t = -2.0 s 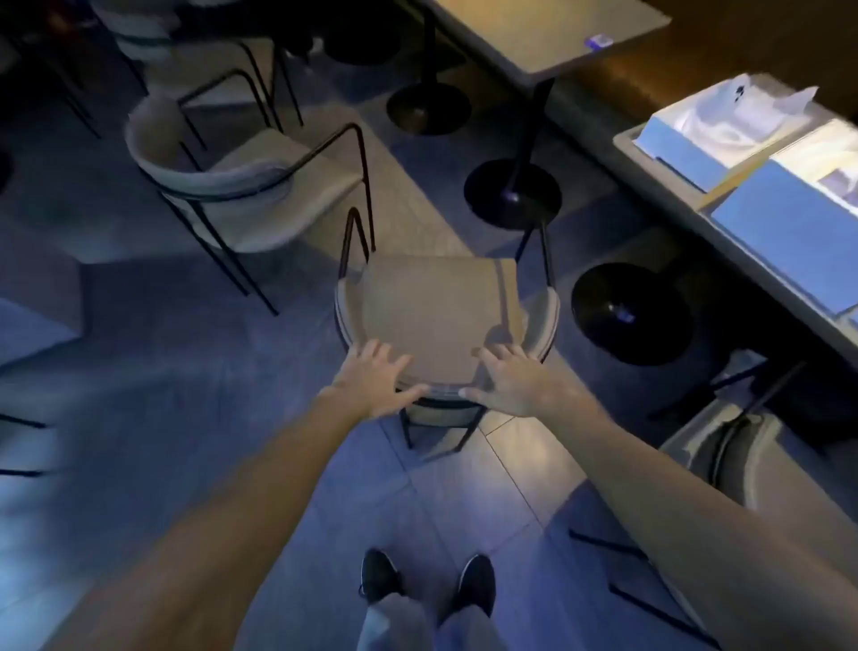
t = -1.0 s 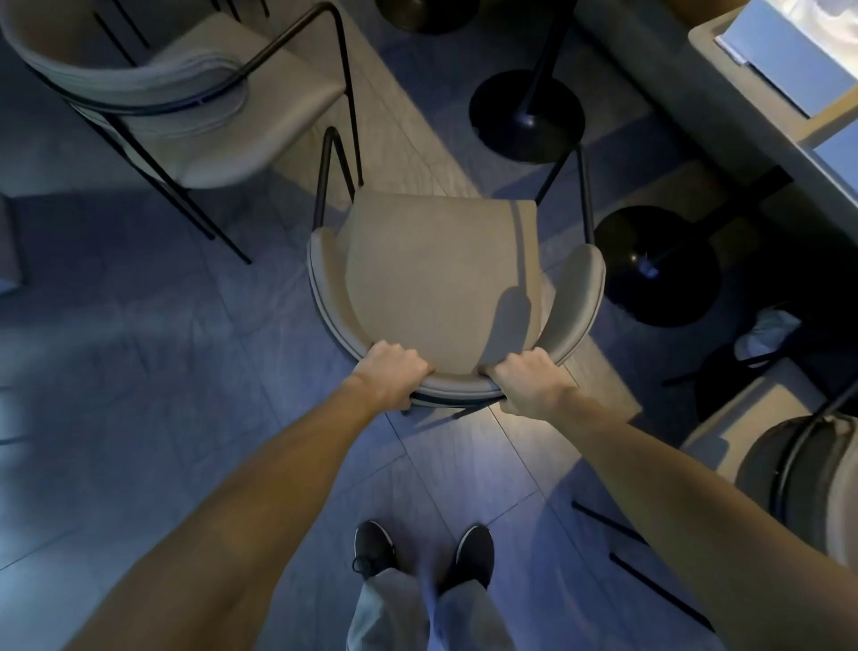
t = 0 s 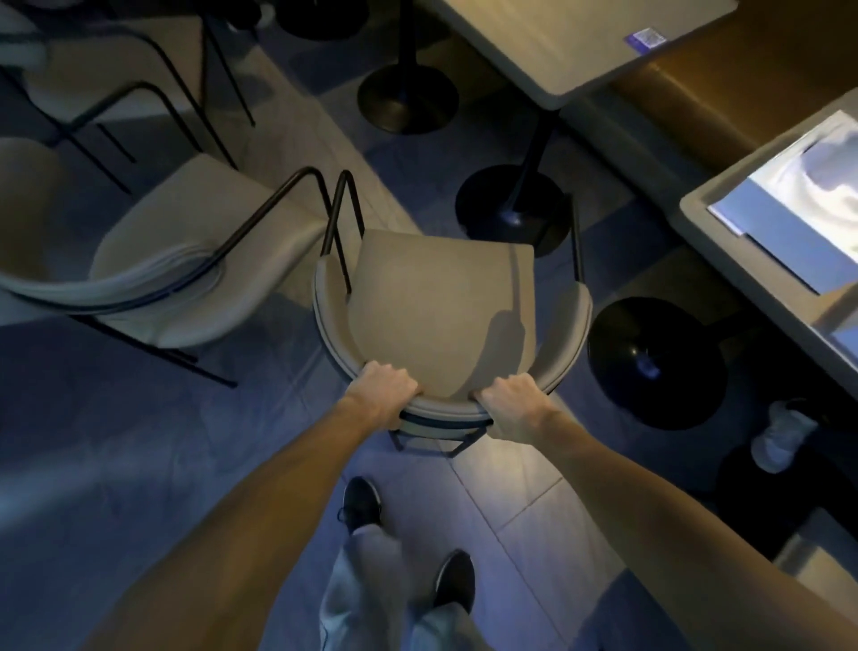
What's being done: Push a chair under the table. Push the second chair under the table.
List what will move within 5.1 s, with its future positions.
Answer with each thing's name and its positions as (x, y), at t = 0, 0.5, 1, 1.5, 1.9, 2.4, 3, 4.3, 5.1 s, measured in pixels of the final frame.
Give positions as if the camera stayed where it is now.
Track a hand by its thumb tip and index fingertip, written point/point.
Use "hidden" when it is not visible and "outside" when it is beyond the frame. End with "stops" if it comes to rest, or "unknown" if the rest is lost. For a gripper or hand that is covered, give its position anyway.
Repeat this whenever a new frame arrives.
beige armchair with black metal frame: (445, 322) (437, 239) (447, 203) (440, 190) (441, 197) (462, 213) (458, 201) (470, 223) (470, 223)
beige armchair with black metal frame: (174, 255) (174, 255) (174, 255) (174, 255) (174, 255) (174, 255) (174, 255) (153, 236) (159, 234)
left hand: (396, 412)/(409, 392) (367, 285)/(386, 277) (359, 218)/(374, 214) (348, 188)/(357, 187) (344, 189)/(356, 188) (379, 212)/(387, 212) (366, 201)/(377, 190) outside outside/(14, 275)
right hand: (489, 420)/(484, 402) (447, 309)/(447, 299) (427, 251)/(431, 241) (401, 222)/(410, 214) (403, 224)/(408, 218) (448, 244)/(442, 234) (414, 209)/(428, 193) outside/(19, 281) (50, 301)/(56, 271)

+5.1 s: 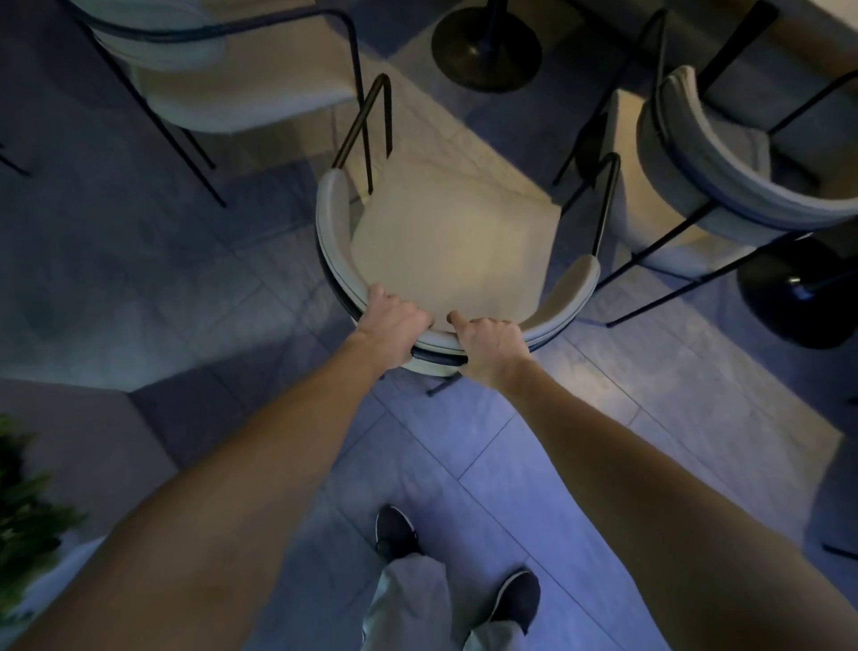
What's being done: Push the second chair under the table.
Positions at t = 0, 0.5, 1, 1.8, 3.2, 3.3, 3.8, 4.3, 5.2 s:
beige armchair with black metal frame: (453, 255) (457, 236) (489, 147) (487, 72) (520, 53) (523, 42) (526, 28) (536, 16) (541, 19)
left hand: (400, 349)/(413, 335) (421, 321)/(431, 304) (470, 213)/(474, 199) (477, 129)/(460, 95) (448, 37)/(428, 34) (453, 21)/(434, 19) outside outside outside
right hand: (471, 356)/(458, 321) (483, 324)/(470, 299) (524, 210)/(511, 197) (489, 132)/(500, 149) (589, 96)/(602, 105) (587, 88)/(598, 99) (584, 56)/(597, 71) (606, 26)/(619, 33) (615, 2)/(629, 12)

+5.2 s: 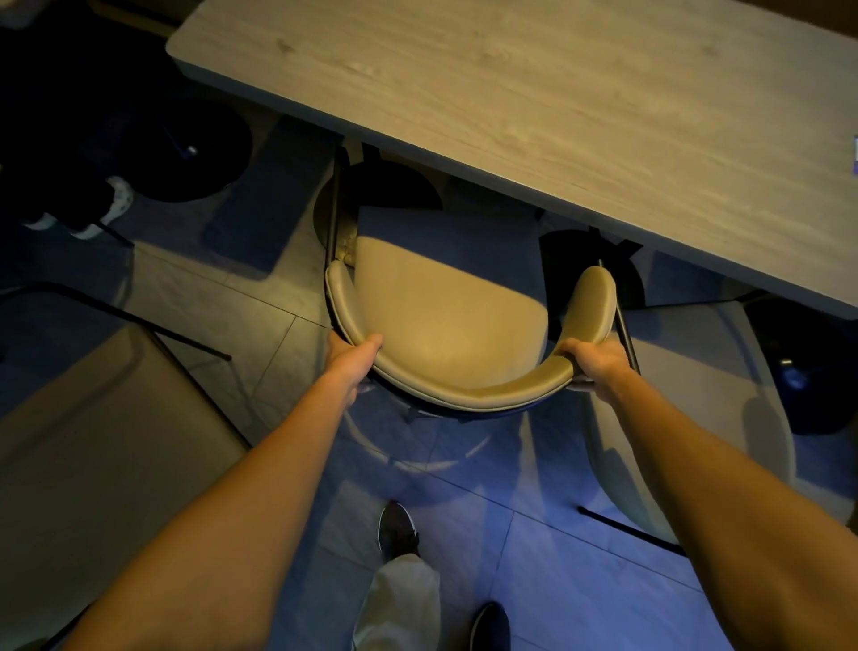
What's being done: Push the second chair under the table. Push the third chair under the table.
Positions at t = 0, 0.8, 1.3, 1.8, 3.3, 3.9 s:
beige armchair with black metal frame: (94, 477) (94, 477) (94, 477) (94, 455) (173, 451) (201, 359)
left hand: (382, 338)/(357, 333) (164, 531)/(168, 510) outside outside outside outside
right hand: (559, 351)/(579, 351) (419, 483)/(448, 428) outside/(149, 577) outside outside outside

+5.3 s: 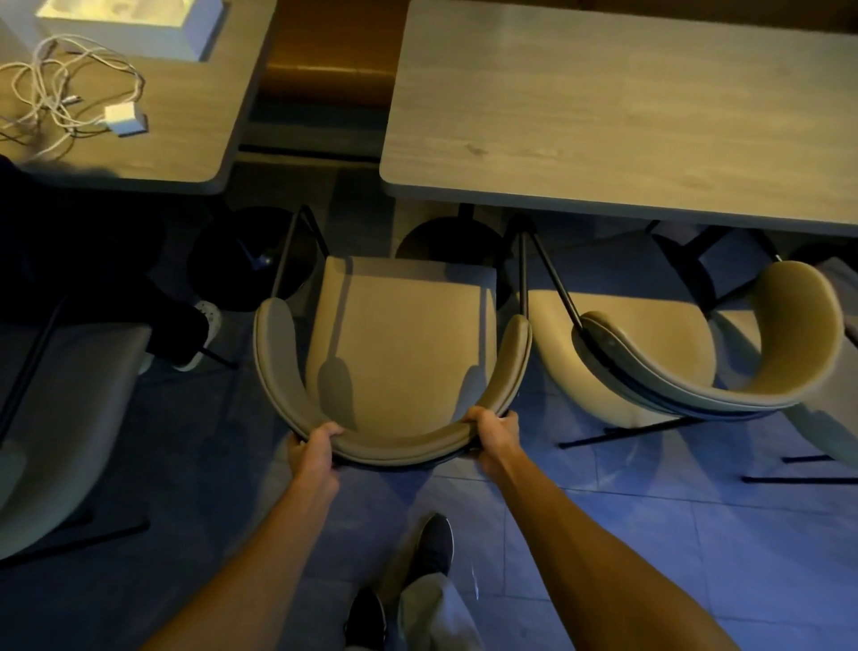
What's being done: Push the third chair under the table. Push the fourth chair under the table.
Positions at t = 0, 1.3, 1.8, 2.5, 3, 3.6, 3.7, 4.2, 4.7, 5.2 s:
beige armchair with black metal frame: (657, 336) (657, 336) (657, 336) (657, 336) (657, 336) (644, 333) (641, 331) (638, 341) (631, 364) (623, 382)
left hand: (342, 432)/(319, 427) (331, 418)/(287, 379) (400, 446)/(385, 429) (416, 455)/(400, 438) (505, 430)/(493, 414) (699, 407)/(707, 379) (696, 411)/(706, 381) (673, 409)/(686, 395) (624, 425)/(641, 421) (598, 443)/(614, 437)
right hand: (461, 419)/(486, 412) (463, 411)/(488, 400) (445, 418)/(473, 410) (463, 419)/(486, 407) (585, 429)/(605, 408) (764, 421)/(758, 390) (775, 419)/(761, 392) (767, 414)/(752, 411) (720, 458)/(711, 450) (694, 484)/(685, 484)

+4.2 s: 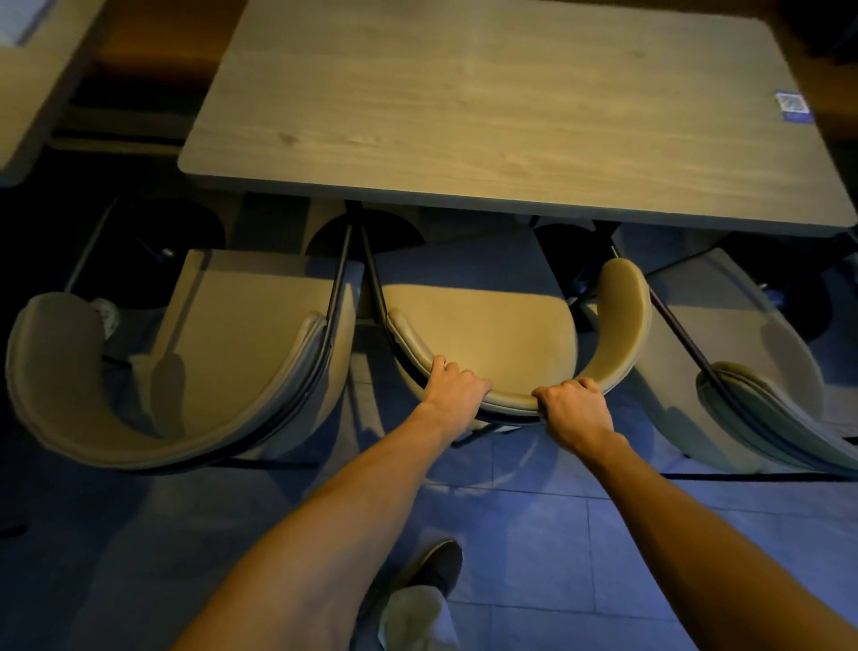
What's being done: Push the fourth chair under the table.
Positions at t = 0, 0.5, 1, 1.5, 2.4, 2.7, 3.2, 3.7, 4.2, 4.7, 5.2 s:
beige armchair with black metal frame: (744, 369) (744, 369) (744, 369) (744, 369) (712, 352) (693, 348) (687, 362) (669, 382) (676, 392) (674, 390) (683, 393)
beige armchair with black metal frame: (496, 336) (478, 361) (464, 380) (456, 376) (444, 384) stops
left hand: (455, 407)/(475, 392) (398, 425)/(421, 420) (367, 444)/(391, 437) (384, 465)/(387, 444) (847, 462)/(846, 427) (845, 476)/(857, 450) (814, 465)/(833, 456) (738, 466)/(754, 460) (687, 449)/(691, 414) (569, 458)/(560, 454) (568, 456)/(568, 445)
right hand: (554, 411)/(546, 408) (492, 458)/(491, 449) (459, 486)/(457, 485) (452, 491)/(448, 481) outside outside outside (817, 506)/(806, 487) (787, 510)/(772, 495) (734, 500)/(719, 477) (687, 451)/(680, 437)

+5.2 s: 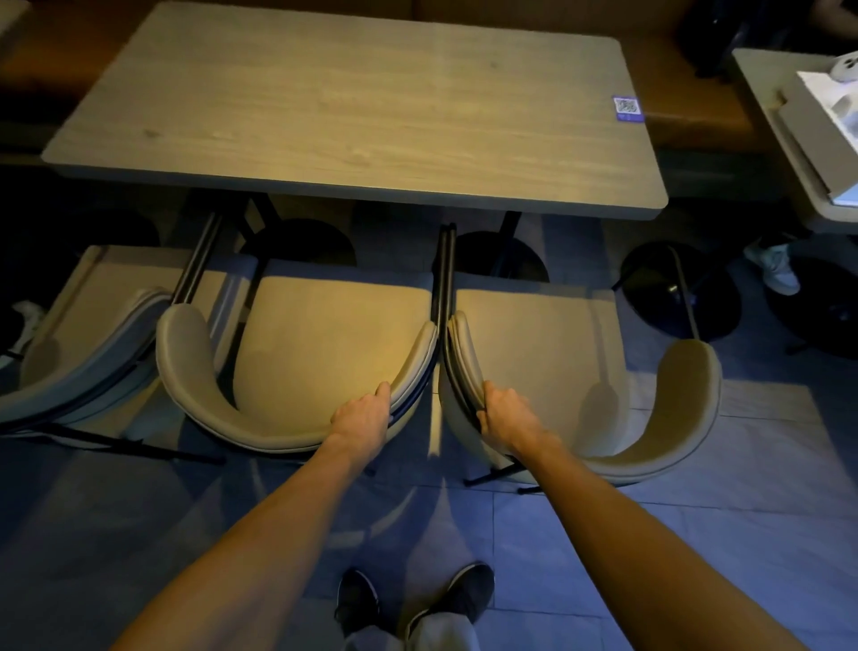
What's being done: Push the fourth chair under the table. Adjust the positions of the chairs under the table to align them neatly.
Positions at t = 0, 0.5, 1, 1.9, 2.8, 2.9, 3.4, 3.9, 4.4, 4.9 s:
left hand: (382, 418)/(381, 406) (392, 417)/(383, 404) (366, 428)/(363, 413) (261, 428)/(260, 418) (13, 413)/(26, 398) (13, 411)/(21, 402) (23, 417)/(31, 406) (42, 407)/(46, 376) (274, 464)/(292, 425) (306, 455)/(332, 420)
right hand: (483, 408)/(485, 397) (481, 410)/(484, 393) (480, 412)/(484, 396) (363, 383)/(372, 352) (55, 392)/(67, 373) (60, 384)/(71, 372) (75, 380)/(85, 373) (99, 404)/(96, 374) (372, 436)/(389, 406) (509, 440)/(510, 419)

